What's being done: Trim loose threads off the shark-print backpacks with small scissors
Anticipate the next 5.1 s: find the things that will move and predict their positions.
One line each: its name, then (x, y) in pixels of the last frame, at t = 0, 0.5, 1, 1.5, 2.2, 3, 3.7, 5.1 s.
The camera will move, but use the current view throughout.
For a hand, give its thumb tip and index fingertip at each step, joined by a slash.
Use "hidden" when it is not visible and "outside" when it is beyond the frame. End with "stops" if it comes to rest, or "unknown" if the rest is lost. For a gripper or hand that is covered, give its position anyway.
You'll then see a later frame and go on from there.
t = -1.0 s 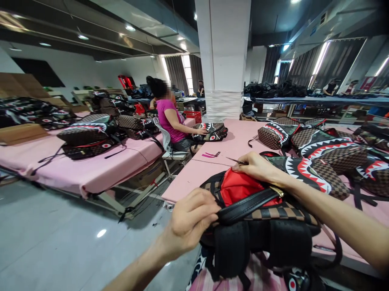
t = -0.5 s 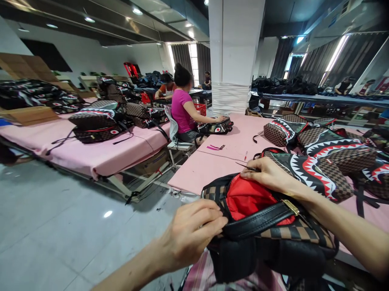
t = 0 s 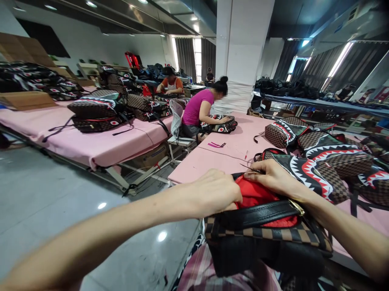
checkered shark-print backpack with black straps: (266, 226) (271, 217) (272, 209) (275, 205) (282, 209) (288, 199) (288, 200) (264, 214)
small black thread scissors: (252, 169) (256, 158) (263, 152) (264, 150) (268, 154) (326, 163) (324, 163) (318, 198)
left hand: (238, 203)/(228, 210) (238, 181)/(234, 190) (200, 153)/(198, 159) (209, 170)/(208, 179) (242, 174)/(237, 159) (274, 171)/(287, 168) (304, 163)/(295, 162) (236, 194)/(236, 202)
right hand: (245, 175)/(257, 183) (250, 165)/(258, 172) (254, 159)/(258, 167) (255, 156)/(255, 163) (263, 161)/(259, 165) (307, 171)/(303, 171) (308, 171)/(301, 162) (299, 200)/(289, 193)

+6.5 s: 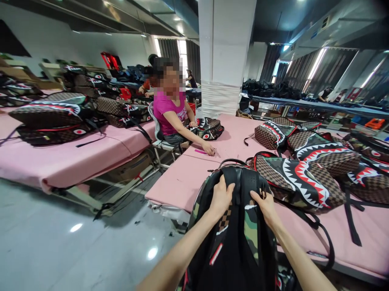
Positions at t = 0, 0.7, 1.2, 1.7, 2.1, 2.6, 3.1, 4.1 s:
checkered shark-print backpack with black straps: (234, 233) (235, 211) (238, 221) (239, 243) (239, 245) (235, 231) stops
small black thread scissors: (262, 193) (266, 194) (253, 202) (247, 220) (279, 238) (269, 235) (268, 232) hidden
left hand: (233, 184)/(230, 175) (220, 167)/(220, 169) (224, 168)/(220, 174) (218, 179)/(215, 183) (216, 181)/(213, 184) (215, 239)/(214, 237) (212, 242)/(216, 242) (214, 227)/(220, 225)
right hand: (252, 193)/(254, 198) (254, 193)/(254, 197) (250, 202)/(249, 193) (232, 229)/(239, 229) (264, 228)/(261, 221) (258, 234)/(266, 241) (258, 233)/(262, 239) unknown

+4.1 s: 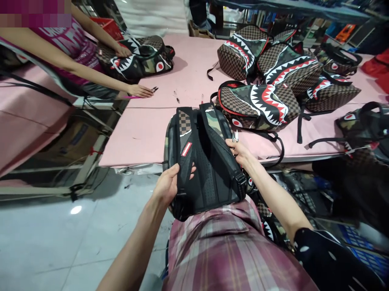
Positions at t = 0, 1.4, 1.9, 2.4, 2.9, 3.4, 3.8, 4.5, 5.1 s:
checkered shark-print backpack with black straps: (204, 162) (203, 147) (202, 141) (202, 138) (204, 142) stops
small black thread scissors: hidden (237, 105) (246, 103) (216, 101) (206, 101) (205, 101) (205, 101) (207, 103) (196, 102)
left hand: (181, 166)/(188, 162) (186, 96)/(186, 96) (204, 103)/(210, 105) (203, 103)/(205, 106) (199, 102)/(203, 104) (199, 103)/(203, 105) (199, 103)/(203, 105) (175, 117)/(184, 115) (170, 111)/(170, 115)

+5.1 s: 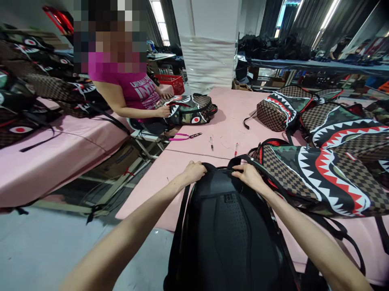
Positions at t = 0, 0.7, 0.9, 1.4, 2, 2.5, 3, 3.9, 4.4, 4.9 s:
checkered shark-print backpack with black straps: (234, 233) (227, 230) (227, 231) (224, 229) (228, 251) (230, 254) (238, 271) (236, 265) (239, 273) (236, 288)
small black thread scissors: (236, 170) (211, 169) (211, 169) (209, 167) (219, 172) (267, 189) (239, 190) (234, 199) (239, 192) (237, 215)
left hand: (204, 173)/(203, 177) (201, 172)/(203, 175) (200, 172)/(203, 175) (194, 170)/(197, 173) (213, 223)/(224, 221) (247, 193)/(246, 196) (216, 203)/(218, 196) (222, 199)/(225, 202) (220, 198)/(221, 218) (227, 203)/(215, 207)
right hand: (234, 172)/(233, 168) (211, 170)/(213, 171) (210, 171)/(212, 171) (209, 170)/(211, 171) (221, 175)/(221, 176) (274, 191)/(270, 189) (244, 193)/(237, 191) (232, 201)/(230, 204) (237, 197)/(237, 188) (238, 223)/(240, 219)

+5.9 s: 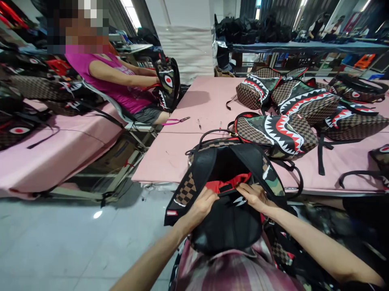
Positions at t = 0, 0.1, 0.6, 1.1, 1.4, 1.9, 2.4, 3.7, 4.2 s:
small black thread scissors: (241, 200) (243, 204) (228, 184) (227, 184) (231, 179) (236, 177) (239, 177) (244, 179) (242, 179)
left hand: (215, 198)/(218, 199) (215, 204)/(221, 203) (216, 203)/(220, 204) (216, 202)/(219, 204) (219, 189)/(220, 187) (225, 185)/(226, 181) (227, 183)/(226, 182) (217, 180)/(221, 180) (225, 186)/(227, 186)
right hand: (246, 192)/(234, 188) (247, 196)/(235, 191) (230, 186)/(231, 182) (226, 187)/(226, 185) (228, 183)/(228, 181) (232, 181)/(232, 178) (236, 180)/(236, 176) (240, 182)/(239, 178) (239, 182)/(238, 178)

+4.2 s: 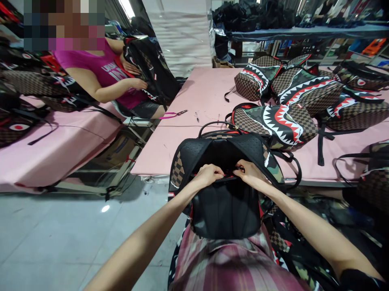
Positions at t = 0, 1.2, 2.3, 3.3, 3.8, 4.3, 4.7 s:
checkered shark-print backpack with black straps: (225, 186) (219, 183) (223, 173) (222, 170) (222, 170) (224, 175) (228, 179)
small black thread scissors: (239, 168) (221, 165) (237, 142) (228, 143) (230, 135) (239, 166) (242, 175)
left hand: (222, 176)/(224, 176) (206, 166)/(210, 169) (224, 160)/(224, 163) (223, 161)/(222, 165) (223, 163)/(221, 168) (224, 173)/(223, 178) (226, 183)/(225, 187)
right hand: (236, 171)/(235, 168) (219, 171)/(218, 170) (237, 145)/(234, 142) (227, 147)/(224, 147) (228, 141)/(227, 136) (240, 161)/(236, 163) (241, 170)/(237, 169)

